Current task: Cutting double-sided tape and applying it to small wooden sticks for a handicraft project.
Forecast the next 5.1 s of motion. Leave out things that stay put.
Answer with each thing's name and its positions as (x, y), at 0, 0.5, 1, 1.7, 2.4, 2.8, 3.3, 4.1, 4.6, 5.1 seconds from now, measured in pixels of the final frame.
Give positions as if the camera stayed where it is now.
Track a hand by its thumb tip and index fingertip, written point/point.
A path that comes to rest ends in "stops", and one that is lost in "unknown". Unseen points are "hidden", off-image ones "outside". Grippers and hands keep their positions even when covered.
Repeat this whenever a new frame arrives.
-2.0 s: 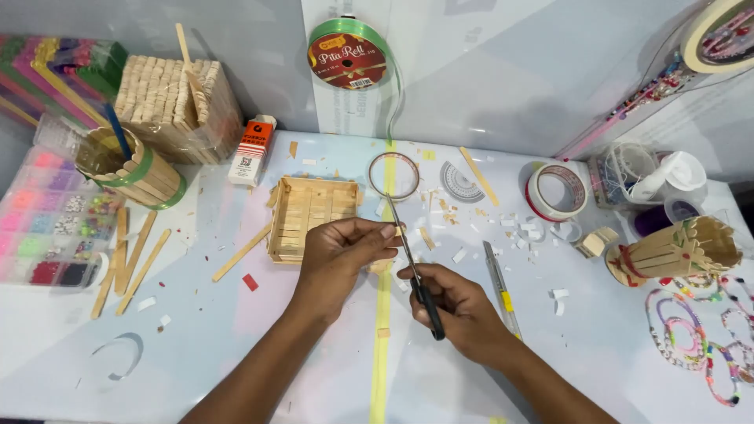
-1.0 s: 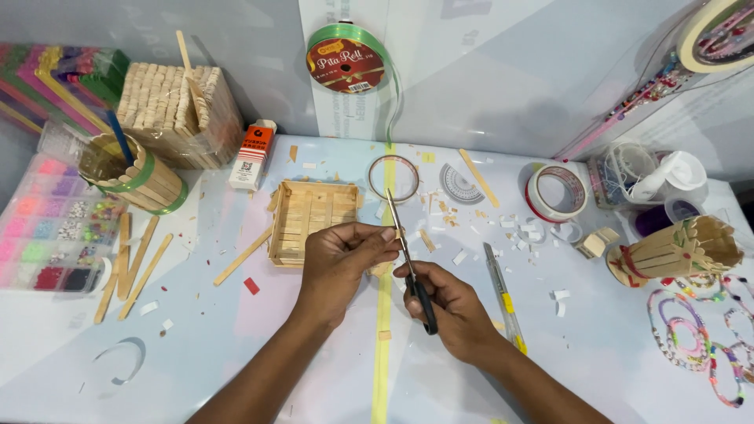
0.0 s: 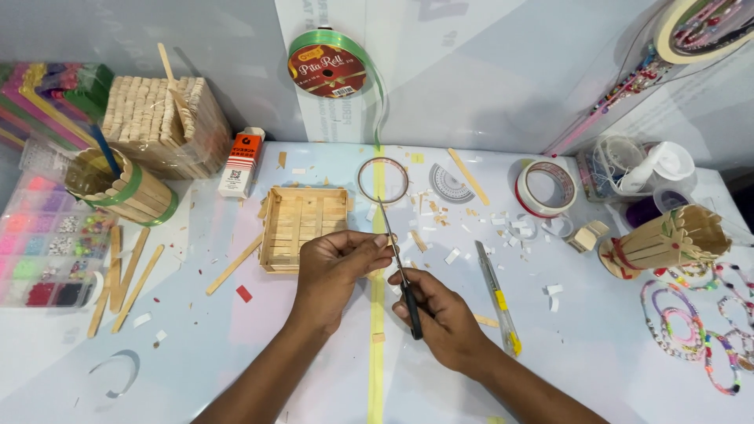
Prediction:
black-handled scissors: (402, 272) (419, 263) (498, 230) (511, 251) stops
small wooden stick piece: (388, 241) (393, 238) (385, 233) (384, 232) (380, 229) (378, 227) (382, 229) (397, 259) (391, 253) (380, 241)
small wooden stick piece: (418, 241) (418, 241) (418, 241) (418, 241) (416, 241) (421, 242) (446, 229) (407, 257) (399, 266) (405, 255)
left hand: (384, 239)/(386, 242) (386, 239)/(391, 238) (380, 235)/(385, 230) (382, 238)/(384, 227) (380, 235)/(383, 223) (377, 233)/(379, 224) (377, 237)/(383, 223) (399, 262)/(406, 259) (389, 253)/(394, 244) (373, 241)/(379, 229)
right hand: (400, 307)/(392, 284) (411, 292)/(406, 265) (502, 260)/(506, 236) (478, 257)/(468, 244) (426, 248)/(428, 243) (434, 249)/(437, 248) (455, 235)/(452, 231) (411, 261)/(409, 255) (411, 263)/(408, 249) (416, 255)/(414, 251)

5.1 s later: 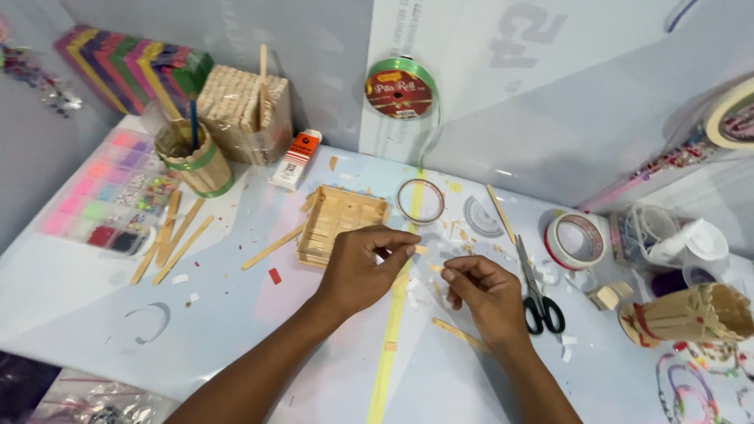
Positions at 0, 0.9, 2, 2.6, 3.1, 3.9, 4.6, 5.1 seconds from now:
small wooden stick piece: (419, 250) (344, 189) (364, 194) (368, 198) (367, 195) (366, 191) (368, 195) (363, 188)
small wooden stick piece: (437, 269) (453, 260) (440, 263) stops
left hand: (413, 248)/(420, 239) (346, 196)/(352, 182) (367, 198)/(368, 196) (367, 200)/(370, 199) (363, 194)/(368, 193) (365, 195)/(367, 185) (362, 197)/(369, 193) (359, 192)/(366, 181)

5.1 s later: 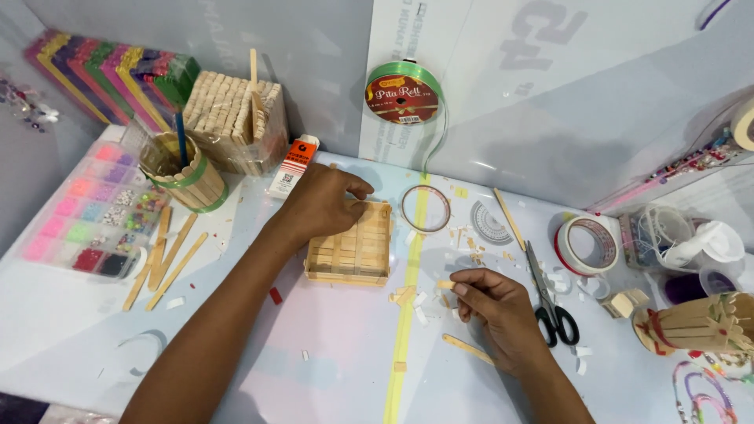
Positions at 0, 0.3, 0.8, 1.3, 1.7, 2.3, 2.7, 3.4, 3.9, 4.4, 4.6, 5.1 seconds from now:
small wooden stick piece: (447, 284) (435, 268) (470, 289) stops
left hand: (361, 205)/(369, 192) (360, 205)/(369, 201) stops
right hand: (456, 289)/(451, 280) (447, 270)/(437, 262) (387, 203)/(379, 199) (383, 200)/(373, 193) (380, 201)/(377, 199) (380, 202)/(378, 201) (379, 200)/(377, 198) (383, 208)/(381, 204) stops

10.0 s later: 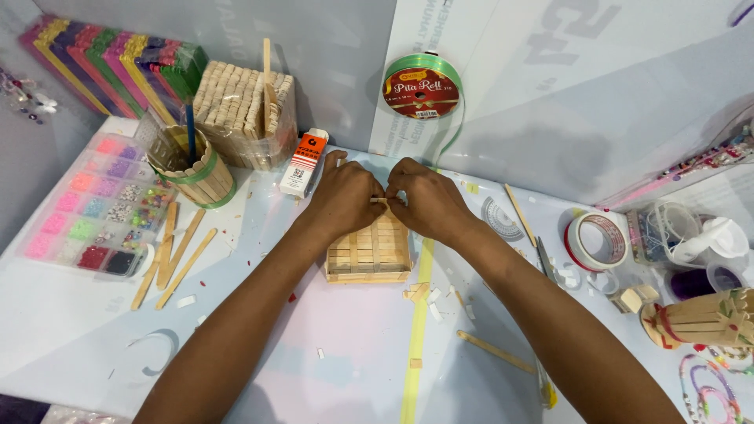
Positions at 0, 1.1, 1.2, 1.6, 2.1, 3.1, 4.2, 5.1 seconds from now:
thin wooden stick offcut: (415, 291) (415, 291) (415, 291) (415, 291) (415, 291) (420, 289) (409, 202) (387, 196)
right hand: (398, 200)/(394, 200) (495, 284)/(496, 285) (495, 285)/(494, 287) (500, 280)/(496, 274) (512, 280)/(509, 272) (440, 292)/(432, 286) (403, 207)/(405, 204) (383, 203)/(387, 197)

